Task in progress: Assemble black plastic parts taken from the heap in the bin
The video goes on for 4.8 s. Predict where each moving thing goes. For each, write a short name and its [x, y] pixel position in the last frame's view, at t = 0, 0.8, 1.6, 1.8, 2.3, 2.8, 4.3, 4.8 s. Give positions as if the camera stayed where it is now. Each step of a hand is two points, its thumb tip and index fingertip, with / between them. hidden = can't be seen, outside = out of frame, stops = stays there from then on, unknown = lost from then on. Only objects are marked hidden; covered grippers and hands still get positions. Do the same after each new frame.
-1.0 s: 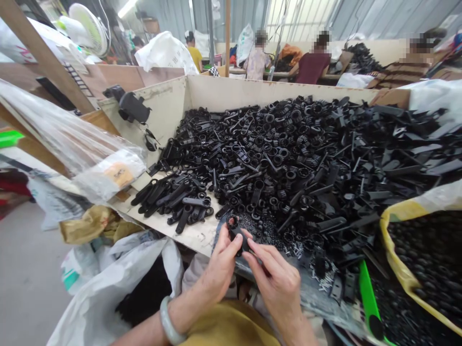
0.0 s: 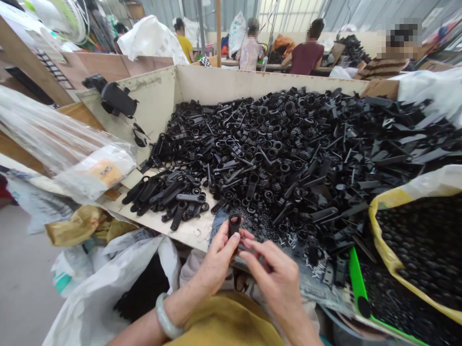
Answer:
black plastic ring-ended clip body: [234, 229] [238, 247] hidden hidden hidden hidden hidden hidden
black plastic ring-ended clip body: hidden hidden hidden [227, 210] [210, 225] [239, 243] [244, 266] [233, 255]
thin metal pin tool: [245, 250] hidden [239, 189] [235, 193] [224, 202] hidden hidden hidden
left hand: [242, 233]/[243, 222] [226, 260]/[233, 263] [222, 209]/[222, 196] [227, 215]/[230, 200] [217, 225]/[216, 216] [242, 236]/[249, 240] [240, 263]/[251, 271] [243, 266]/[242, 244]
right hand: [246, 248]/[244, 239] [233, 246]/[244, 257] [239, 196]/[236, 203] [240, 204]/[241, 215] [226, 209]/[227, 206] [245, 242]/[241, 233] [248, 267]/[239, 255] [244, 245]/[239, 240]

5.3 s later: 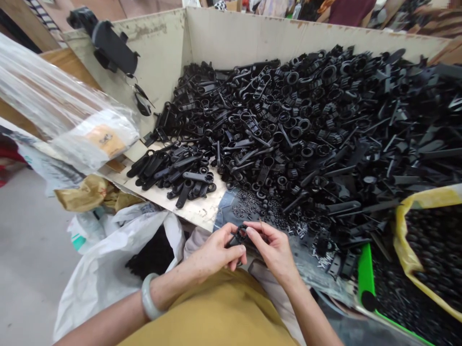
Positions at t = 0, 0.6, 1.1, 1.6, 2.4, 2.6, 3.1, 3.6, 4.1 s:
black plastic ring-ended clip body: [238, 238] [233, 215] [231, 215] [248, 217] [233, 218] [233, 219] [233, 213] [236, 212] [232, 209]
thin metal pin tool: hidden [263, 217] [249, 213] [253, 239] [264, 209] [266, 203] [264, 206] [252, 221] hidden
left hand: [248, 250]/[245, 240] [239, 220]/[236, 210] [230, 218]/[233, 211] [244, 218]/[246, 222] [243, 215]/[243, 220] [244, 218]/[246, 217] [240, 213]/[238, 221] [241, 214]/[235, 224] [241, 209]/[235, 221]
right hand: [248, 229]/[242, 226] [263, 219]/[258, 223] [252, 216]/[252, 221] [261, 239]/[254, 243] [248, 214]/[248, 224] [249, 212]/[249, 222] [249, 214]/[247, 221] [253, 221]/[246, 224] [252, 215]/[250, 222]

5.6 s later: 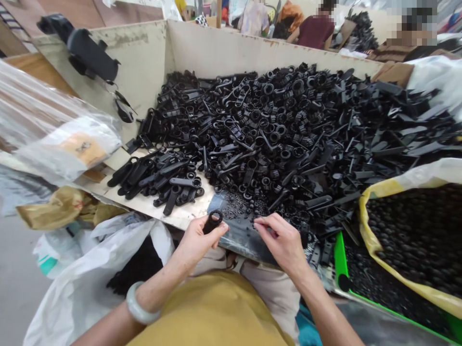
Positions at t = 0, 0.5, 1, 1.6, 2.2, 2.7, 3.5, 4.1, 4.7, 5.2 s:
black plastic ring-ended clip body: [212, 223] [218, 224] [224, 225] [223, 226] [234, 226] [238, 226] [239, 228] [241, 233] [245, 229] [247, 229]
thin metal pin tool: [258, 224] [254, 232] [257, 217] [261, 223] [255, 241] [275, 235] [262, 237] [253, 234] hidden hidden
left hand: [228, 223]/[220, 233] [237, 225]/[230, 234] [243, 225]/[234, 234] [241, 226]/[233, 237] [253, 230]/[239, 234] [257, 224]/[246, 235] [257, 227]/[250, 240] [244, 250]/[247, 234] [245, 239]/[250, 234] [245, 240]/[254, 234]
right hand: [255, 227]/[251, 227] [252, 233]/[248, 236] [243, 224]/[241, 226] [244, 228]/[241, 231] [254, 239]/[250, 241] [259, 227]/[257, 232] [257, 235]/[253, 232] [252, 234]/[250, 232] [254, 231]/[251, 239] [254, 232]/[251, 241]

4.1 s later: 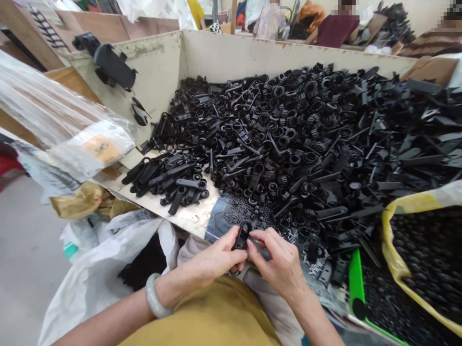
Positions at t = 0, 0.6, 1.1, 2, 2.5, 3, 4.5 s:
black plastic ring-ended clip body: [242, 238] [247, 235] [249, 236] [244, 239] [242, 235] [243, 236] [245, 218]
thin metal pin tool: [254, 241] hidden hidden hidden [257, 243] hidden [338, 192]
left hand: [244, 257]/[249, 241] [246, 246]/[252, 241] [246, 247]/[256, 242] [247, 246]/[247, 251] [248, 238]/[247, 242] [252, 238]/[248, 242] [255, 222]/[247, 212]
right hand: [253, 241]/[251, 238] [255, 238]/[251, 246] [255, 240]/[252, 248] [254, 248]/[247, 246] [266, 255]/[253, 245] [260, 251]/[245, 242] [331, 202]/[337, 204]

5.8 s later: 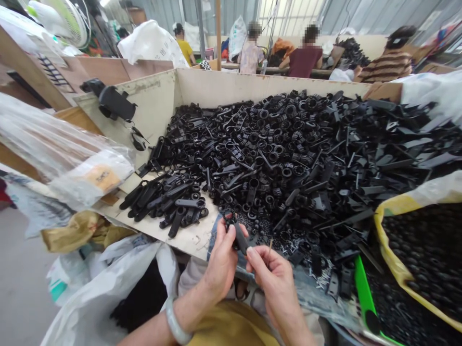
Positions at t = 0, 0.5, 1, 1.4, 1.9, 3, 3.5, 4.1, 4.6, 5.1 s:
black plastic ring-ended clip body: [230, 226] [238, 227] [239, 247] hidden hidden hidden hidden hidden hidden hidden
black plastic ring-ended clip body: hidden hidden hidden hidden [261, 193] [238, 243] [242, 253] [246, 262] [247, 270] [245, 274]
thin metal pin tool: [271, 244] [270, 218] [269, 197] [268, 184] [268, 172] [277, 187] [260, 250] [263, 261] [266, 271] [269, 269]
left hand: [237, 224]/[236, 227] [244, 233]/[246, 230] [229, 256]/[236, 261] [174, 186]/[173, 172] [177, 188]/[176, 176] [247, 238]/[248, 231] [243, 263]/[252, 259] [251, 269]/[253, 272] [250, 276]/[257, 271] [234, 284]/[246, 256]
right hand: [248, 247]/[247, 264] [248, 248]/[249, 267] [229, 245]/[229, 239] [261, 191]/[263, 191] [266, 181]/[263, 180] [274, 199]/[273, 199] [257, 250]/[251, 250] [262, 265]/[252, 266] [261, 273]/[254, 261] [251, 273]/[249, 259]

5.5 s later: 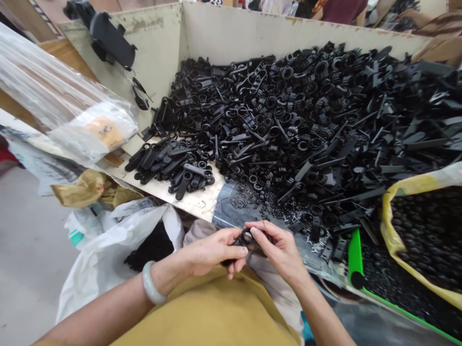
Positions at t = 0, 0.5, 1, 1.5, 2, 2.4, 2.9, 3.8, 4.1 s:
black plastic ring-ended clip body: [243, 241] [232, 220] [250, 211] [227, 210] [232, 209] [235, 213] [244, 214] [250, 215] [249, 215]
thin metal pin tool: [264, 226] [260, 221] [256, 216] [254, 217] [268, 213] [269, 216] [279, 222] hidden hidden
left hand: [253, 252]/[252, 247] [241, 227]/[238, 227] [243, 212]/[243, 217] [241, 210]/[236, 216] [251, 211]/[242, 218] [253, 215]/[244, 222] [264, 217]/[248, 221] [253, 223]/[253, 225] [253, 221]/[251, 225]
right hand: [253, 229]/[245, 227] [264, 229]/[258, 220] [261, 218]/[255, 221] [258, 218]/[252, 221] [257, 214]/[251, 217] [256, 216]/[250, 220] [263, 222]/[259, 217] [258, 221]/[251, 219] [255, 220]/[252, 220]

